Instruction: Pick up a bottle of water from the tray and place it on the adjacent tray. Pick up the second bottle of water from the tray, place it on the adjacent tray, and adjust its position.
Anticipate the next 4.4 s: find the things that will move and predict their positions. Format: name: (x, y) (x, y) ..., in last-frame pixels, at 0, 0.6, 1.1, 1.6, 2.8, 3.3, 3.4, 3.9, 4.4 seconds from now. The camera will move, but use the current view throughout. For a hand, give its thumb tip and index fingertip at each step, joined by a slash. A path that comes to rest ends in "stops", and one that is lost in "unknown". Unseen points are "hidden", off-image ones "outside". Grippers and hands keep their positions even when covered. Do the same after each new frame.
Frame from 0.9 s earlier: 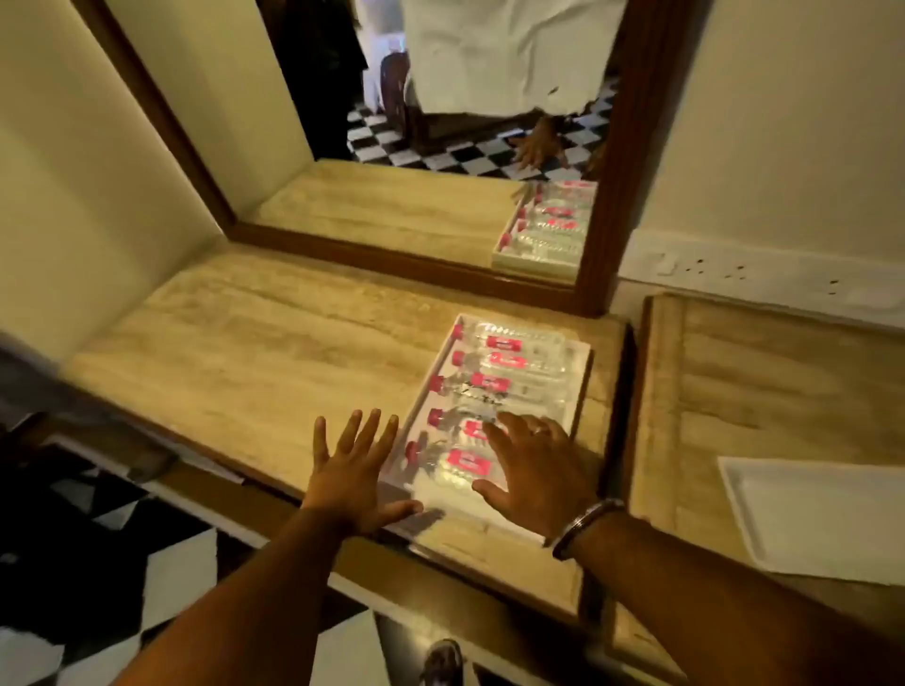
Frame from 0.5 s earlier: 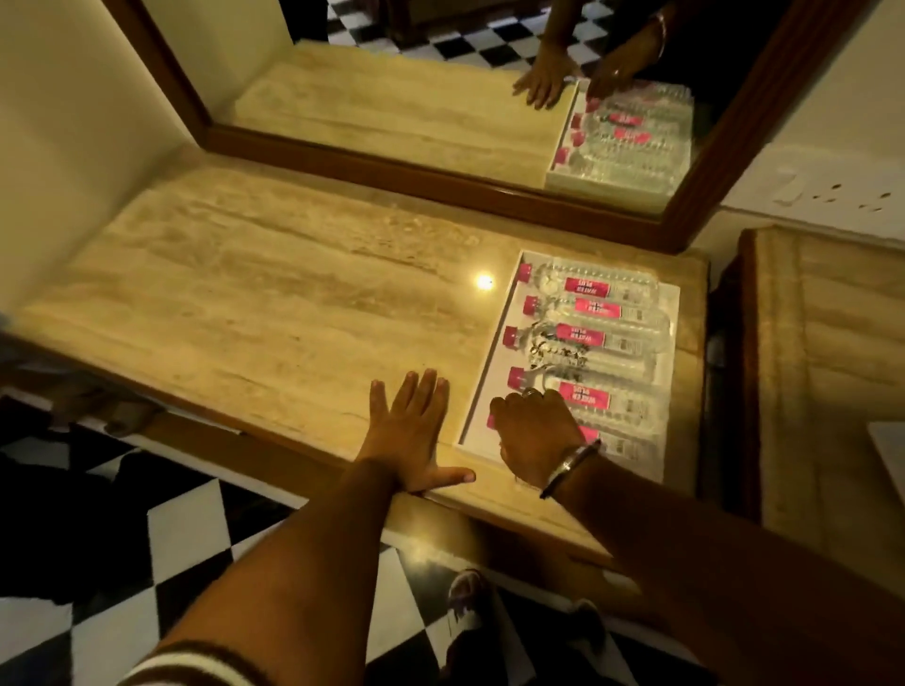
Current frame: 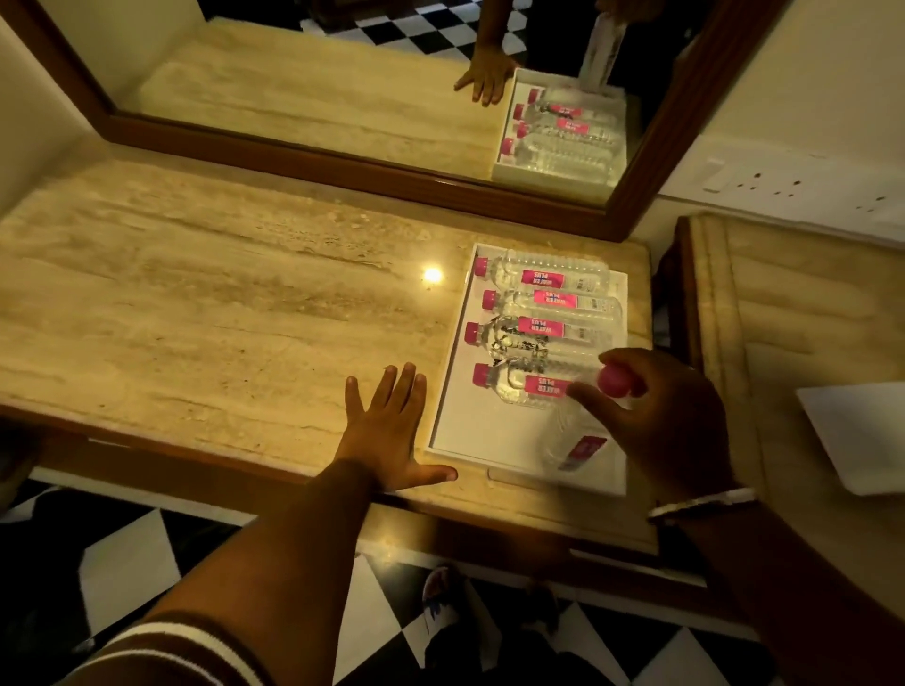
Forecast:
clear water bottle with pink cap: (585, 424) (652, 442) outside outside outside stops
clear water bottle with pink cap: (543, 385) (543, 385) (543, 385) (543, 385) (543, 385) (543, 385) (543, 385) (578, 364) (593, 391)
left hand: (455, 469)/(417, 373) (466, 475)/(417, 369) (813, 486)/(748, 352) (904, 523)/(801, 401) (678, 495)/(608, 382) (450, 473)/(410, 377) (460, 463)/(424, 367) stops
right hand: (570, 392)/(602, 358) (681, 426)/(714, 367) outside outside outside (501, 417)/(486, 370) (489, 411)/(476, 368) (559, 330)/(580, 277) (607, 380)/(641, 332)

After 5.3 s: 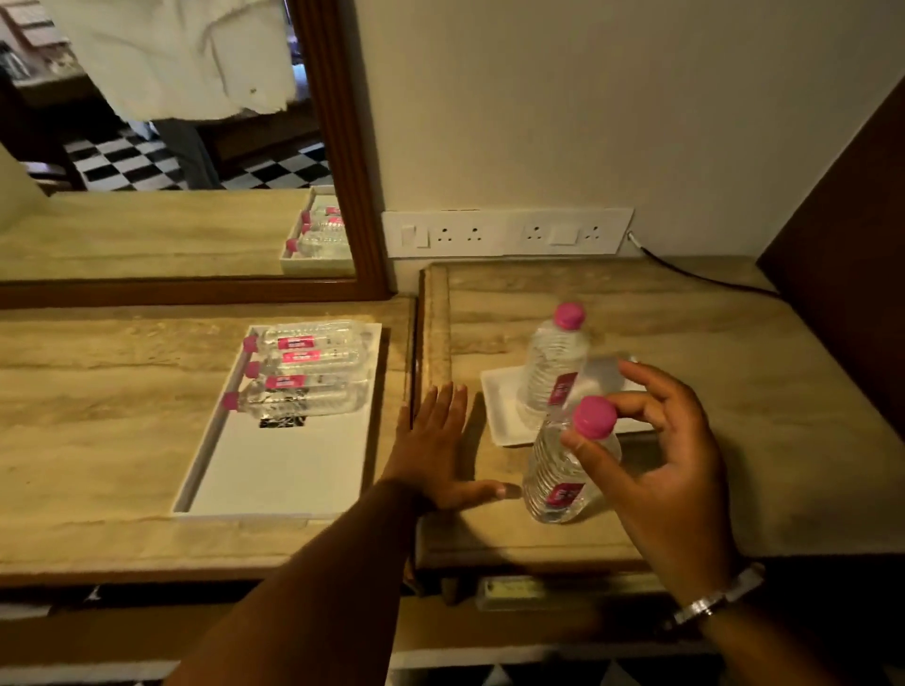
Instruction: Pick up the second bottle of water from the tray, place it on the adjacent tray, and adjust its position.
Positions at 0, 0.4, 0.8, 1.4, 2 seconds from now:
clear water bottle with pink cap: (553, 368) (553, 368) (553, 368) (543, 372) (532, 374)
clear water bottle with pink cap: (568, 464) (669, 407) (629, 367) (614, 371) (616, 371)
left hand: (507, 486)/(460, 383) (552, 496)/(476, 403) (548, 495)/(476, 401) (579, 412)/(522, 348) (568, 420)/(516, 351)
right hand: (567, 441)/(621, 365) (677, 373)/(725, 290) (635, 337)/(682, 270) (595, 423)/(611, 358) (598, 414)/(622, 354)

